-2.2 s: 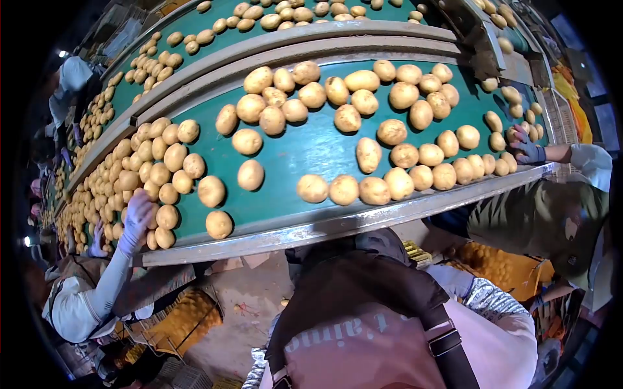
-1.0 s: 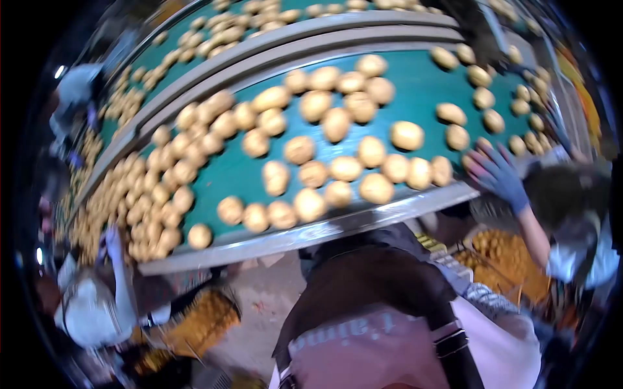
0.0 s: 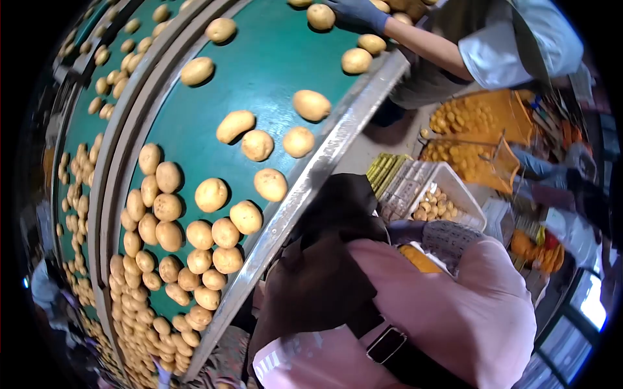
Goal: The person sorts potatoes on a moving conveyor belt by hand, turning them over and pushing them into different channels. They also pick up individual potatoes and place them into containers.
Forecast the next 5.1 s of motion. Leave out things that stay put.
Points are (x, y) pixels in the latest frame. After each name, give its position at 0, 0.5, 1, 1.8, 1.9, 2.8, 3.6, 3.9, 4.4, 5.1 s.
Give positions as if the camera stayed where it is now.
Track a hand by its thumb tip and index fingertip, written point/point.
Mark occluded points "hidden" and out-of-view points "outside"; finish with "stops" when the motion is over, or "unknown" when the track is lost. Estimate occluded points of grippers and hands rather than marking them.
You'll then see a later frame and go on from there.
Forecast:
oval yellow potato: (298, 142) (298, 142) (296, 171) (237, 173) (224, 210) hidden hidden hidden hidden hidden
oval yellow potato: (356, 60) (356, 60) (356, 60) (320, 97) (319, 94) hidden hidden hidden hidden hidden
small yellow potato: hidden hidden (370, 36) (370, 36) (342, 59) hidden hidden hidden hidden hidden
left hand: (202, 349)/(197, 348) (235, 373)/(229, 373) (303, 267)/(296, 264) (274, 140)/(245, 132) (237, 172)/(213, 172) (166, 181)/(150, 206) (322, 41)/(300, 36) (259, 125)/(233, 138) (326, 49)/(299, 47) (285, 73)/(269, 105)
right hand: (385, 245)/(383, 242) (414, 202)/(410, 201) (306, 143)/(287, 134) (324, 97)/(313, 70) (351, 85)/(349, 55) (318, 33)/(308, 21) (340, 46)/(324, 41) (336, 22)/(317, 10) (336, 40)/(327, 36) outside

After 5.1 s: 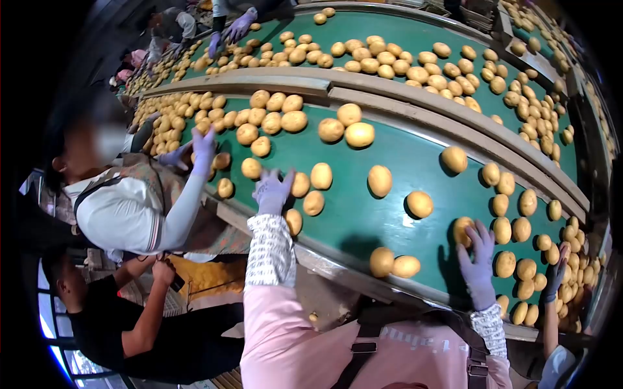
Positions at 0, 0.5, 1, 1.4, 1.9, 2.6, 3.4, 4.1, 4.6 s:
left hand: (295, 173)/(275, 171) (347, 220)/(338, 204) (432, 286)/(431, 246) (503, 283)/(502, 259) (488, 279)/(483, 252) (518, 266)/(522, 244) (553, 291)/(560, 268) (537, 296)/(545, 277) (565, 308)/(574, 292)
right hand: (459, 248)/(467, 229) (414, 222)/(421, 212) (488, 287)/(508, 266) (499, 302)/(519, 280) (507, 290)/(525, 264) (547, 291)/(560, 277) (569, 263)/(580, 251) (569, 313)/(577, 298) (586, 269)/(591, 256)

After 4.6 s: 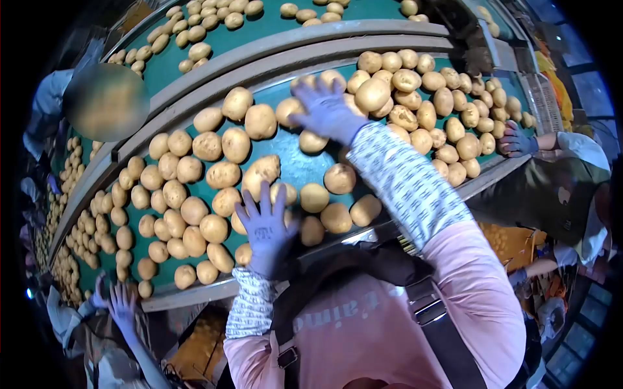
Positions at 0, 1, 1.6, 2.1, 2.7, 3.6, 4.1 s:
bunch of yellow potatoes: hidden hidden hidden hidden hidden (470, 109) (421, 123)
left hand: (296, 216)/(278, 186) (323, 195)/(296, 173) (383, 83)/(360, 59) (492, 101)/(481, 79) (458, 148)/(449, 122) (487, 144)/(481, 120) (407, 165)/(385, 178)
right hand: (296, 123)/(295, 95) (358, 145)/(350, 114) (463, 161)/(466, 136) (459, 169)/(454, 138) (501, 126)/(501, 106) (507, 153)/(509, 131) (480, 119)/(471, 103)

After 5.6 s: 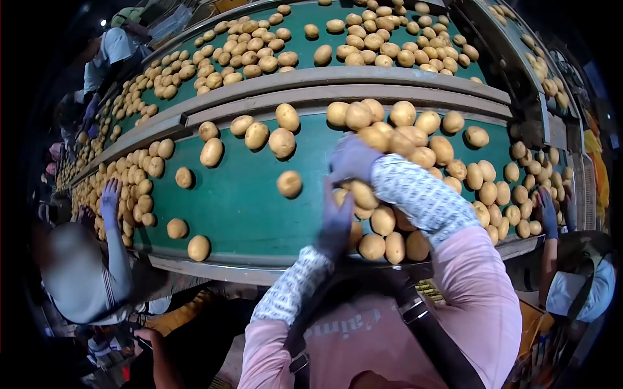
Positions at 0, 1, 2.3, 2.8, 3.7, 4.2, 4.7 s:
bunch of yellow potatoes: (385, 194) (427, 189) (450, 185) (450, 185) hidden hidden hidden
left hand: (346, 193)/(331, 175) (400, 246)/(389, 205) (515, 204)/(514, 173) (446, 191)/(435, 163) (511, 222)/(511, 201) (520, 215)/(522, 202) (469, 214)/(453, 218)
right hand: (330, 181)/(342, 168) (443, 214)/(453, 187) (535, 180)/(541, 166) (488, 193)/(490, 171) (539, 200)/(538, 189) (538, 212)/(537, 203) (551, 182)/(550, 168)

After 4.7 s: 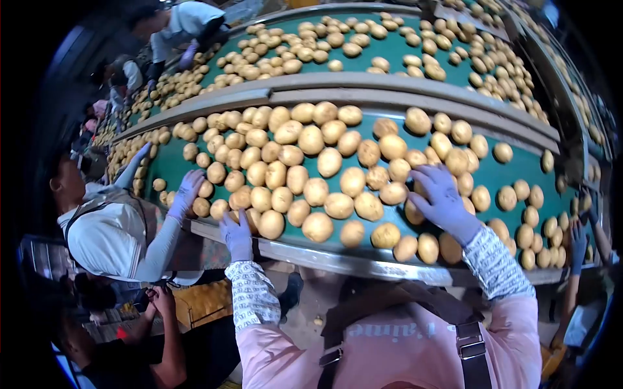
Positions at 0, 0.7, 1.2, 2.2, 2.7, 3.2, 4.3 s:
heap of yellow potatoes: (321, 185) (321, 194) (417, 203) (543, 211) (516, 225) (547, 223) (594, 225)
left hand: (245, 210)/(226, 209) (271, 200)/(251, 198) (332, 187)/(348, 180) (464, 224)/(444, 212) (474, 231)/(443, 222) (524, 216)/(527, 210) (566, 231)/(558, 222)
right hand: (410, 196)/(411, 172) (292, 162)/(299, 159) (389, 170)/(391, 164) (534, 176)/(526, 175) (485, 196)/(476, 196) (511, 196)/(505, 194) (587, 211)/(583, 207)

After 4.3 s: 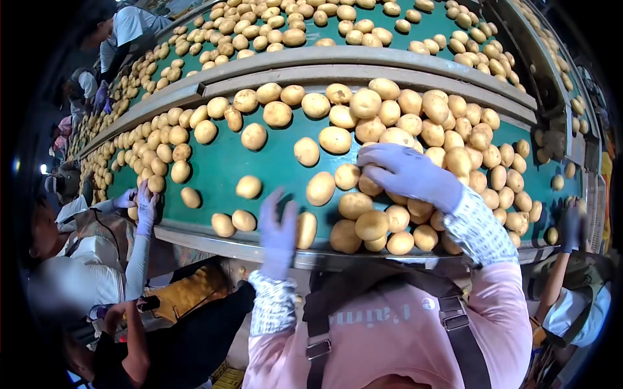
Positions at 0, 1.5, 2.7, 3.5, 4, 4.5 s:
heap of yellow potatoes: (399, 199) (530, 190) (523, 178) hidden hidden hidden
left hand: (308, 206)/(294, 191) (531, 175)/(527, 162) (523, 209)/(515, 173) (561, 195)/(556, 176) (510, 227)/(509, 198) (546, 227)/(558, 210)
right hand: (370, 170)/(363, 162) (541, 145)/(539, 146) (520, 222)/(538, 207) (570, 193)/(577, 188) (554, 223)/(566, 210) (549, 228)/(559, 207)

